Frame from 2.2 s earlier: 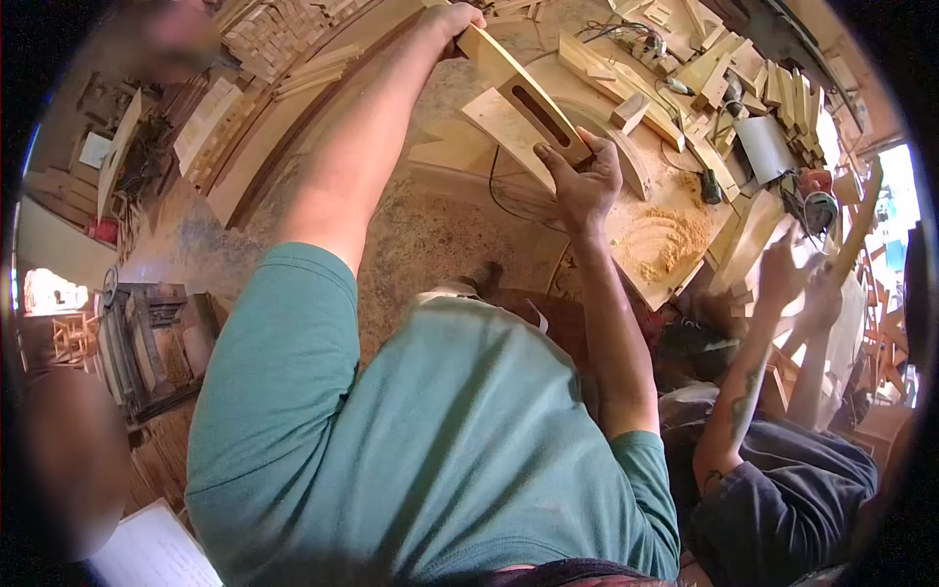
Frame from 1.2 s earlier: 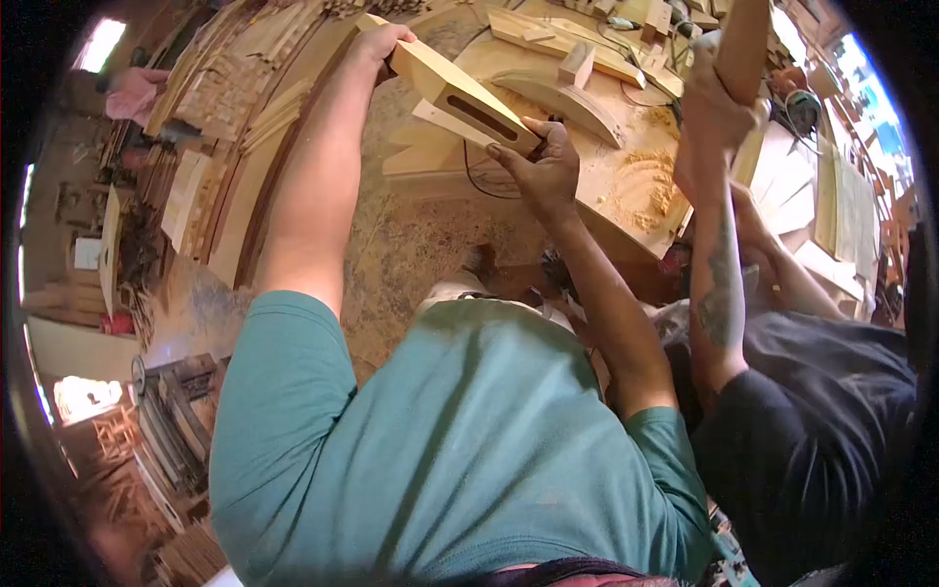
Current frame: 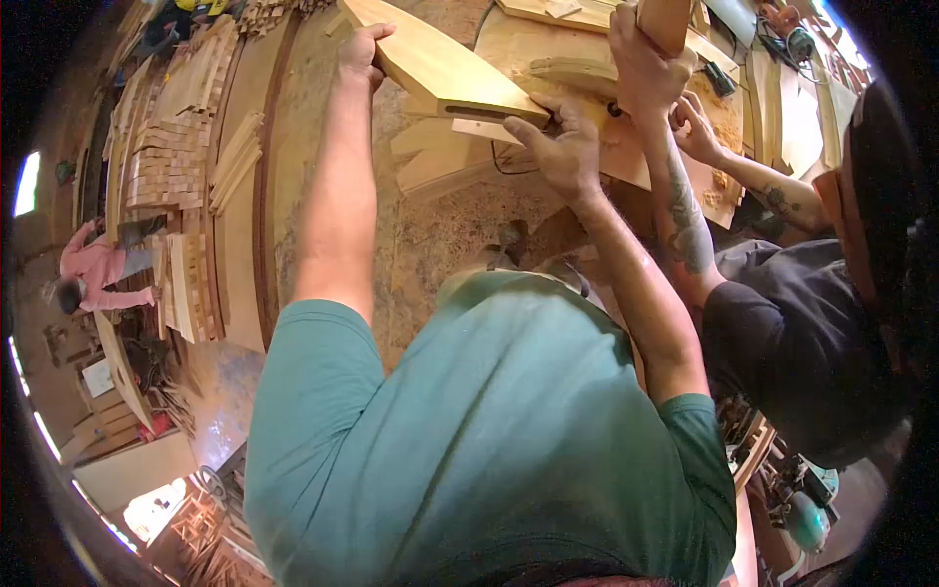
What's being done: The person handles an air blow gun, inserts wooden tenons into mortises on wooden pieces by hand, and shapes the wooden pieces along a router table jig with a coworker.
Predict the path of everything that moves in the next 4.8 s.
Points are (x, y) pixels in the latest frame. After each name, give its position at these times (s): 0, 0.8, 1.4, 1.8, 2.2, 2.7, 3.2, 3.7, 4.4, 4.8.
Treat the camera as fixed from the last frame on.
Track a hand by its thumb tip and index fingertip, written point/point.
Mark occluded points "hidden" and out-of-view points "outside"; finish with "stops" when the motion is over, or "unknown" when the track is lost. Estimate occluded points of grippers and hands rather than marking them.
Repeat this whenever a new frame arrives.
tapered wooden piece with mortise slot: (433, 65) (431, 218) (392, 188) (368, 208) (359, 214) (641, 359) (725, 429) (765, 402) (812, 342) (807, 333)
left hand: (390, 21)/(393, 22) (407, 212)/(395, 177) (383, 206)/(380, 163) (353, 225)/(355, 195) (354, 245)/(354, 220) (606, 435)/(620, 406) (631, 411)/(645, 386) (511, 311)/(496, 302) (544, 364)/(535, 366) (558, 370)/(549, 378)
right hand: (509, 121)/(528, 104) (507, 305)/(510, 272) (466, 293)/(479, 264) (437, 304)/(446, 280) (446, 313)/(453, 289) (567, 378)/(578, 361) (719, 449)/(720, 425) (769, 413)/(766, 398) (817, 347)/(813, 342) (810, 342)/(805, 331)

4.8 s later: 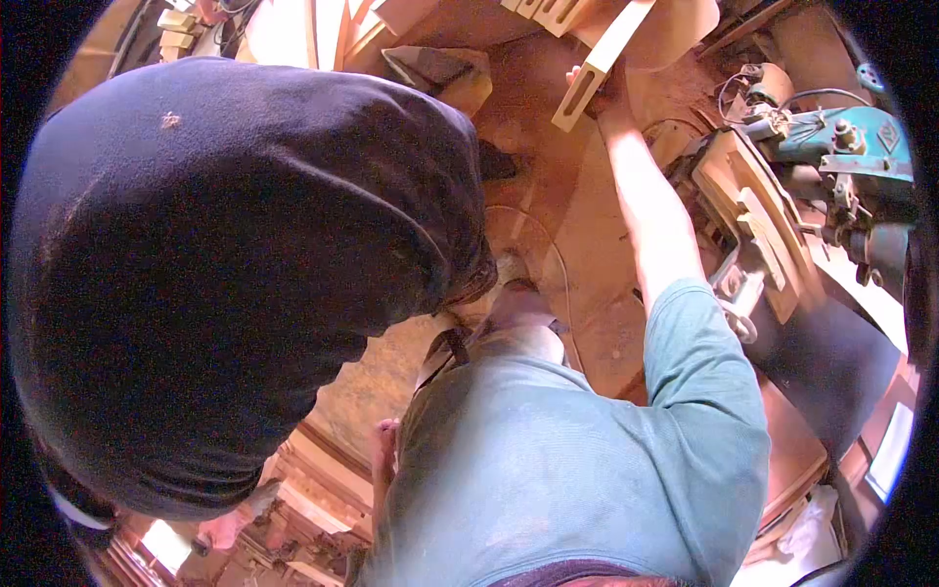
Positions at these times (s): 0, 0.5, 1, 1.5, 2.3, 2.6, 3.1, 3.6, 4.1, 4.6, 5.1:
tapered wooden piece with mortise slot: (609, 50) (616, 43) (620, 2) (618, 3) hidden hidden hidden hidden hidden hidden hidden
left hand: (395, 420)/(396, 430) (392, 419)/(392, 427) (398, 426)/(394, 424) (395, 429)/(397, 428) (401, 467)/(402, 476) (422, 469)/(425, 477) (438, 467)/(440, 470) (367, 477)/(371, 478) (361, 472)/(364, 473) (343, 469)/(344, 472) (297, 455)/(296, 458)
right hand: (618, 52)/(592, 59) (626, 68)/(599, 64) (567, 33)/(603, 38) (556, 271)/(570, 264) (460, 372)/(464, 360) (471, 346)/(475, 341) (403, 367)/(414, 350) (383, 396)/(386, 379) (366, 394)/(376, 376) (331, 382)/(343, 371) (215, 363)/(219, 350)

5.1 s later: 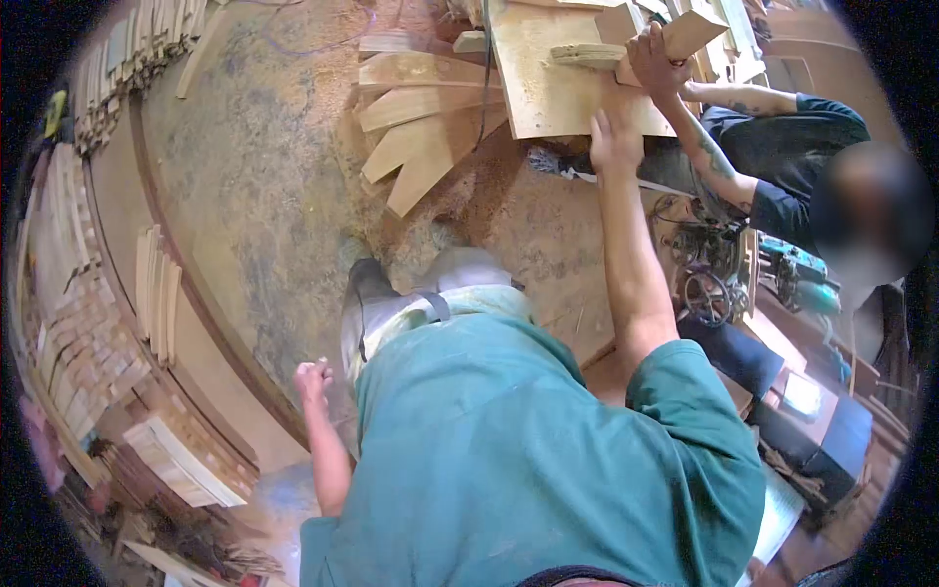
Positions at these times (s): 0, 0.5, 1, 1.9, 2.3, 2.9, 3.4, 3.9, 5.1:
left hand: (323, 358)/(319, 366) (311, 368)/(307, 375) (257, 345)/(260, 354) (145, 156)/(134, 161) (152, 127)/(146, 134) (201, 4)/(194, 6) (204, 10)/(199, 15) (210, 9)/(205, 15) (206, 21)/(199, 27)
right hand: (626, 106)/(613, 97) (489, 232)/(497, 217) (440, 206)/(451, 193) (322, 143)/(346, 139) (332, 50)/(356, 50) (306, 51)/(328, 61) (303, 94)/(320, 110) (306, 99)/(322, 116) (294, 109)/(311, 125)

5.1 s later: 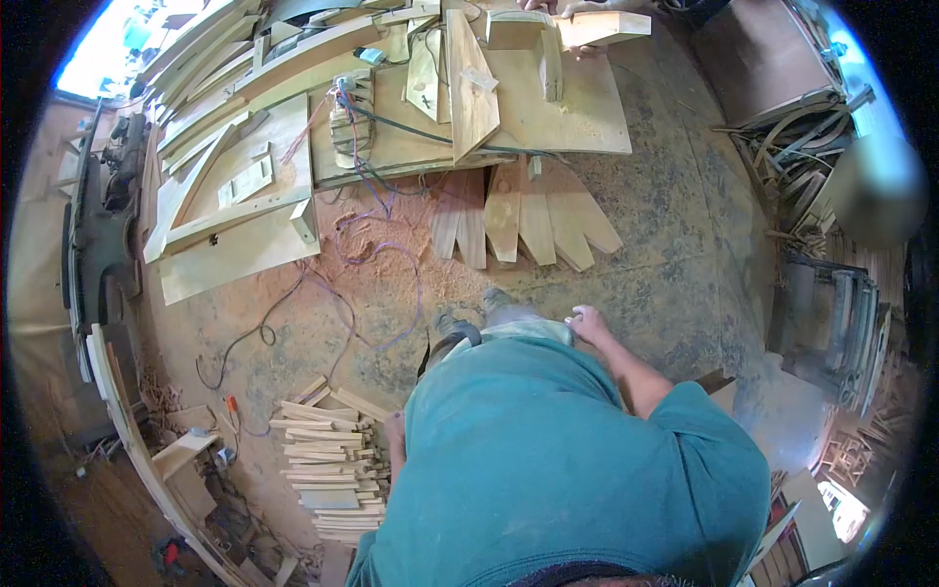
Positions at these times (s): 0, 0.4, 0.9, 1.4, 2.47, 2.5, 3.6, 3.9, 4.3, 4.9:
left hand: (404, 409)/(404, 415) (404, 408)/(403, 415) (405, 405)/(405, 411) (404, 408)/(405, 414) (318, 397)/(322, 402) (314, 397)/(318, 402) unknown
right hand: (564, 322)/(574, 308) (565, 322)/(575, 310) (564, 319)/(573, 307) (570, 305)/(577, 292) (422, 82)/(430, 96) (420, 78)/(428, 92) unknown

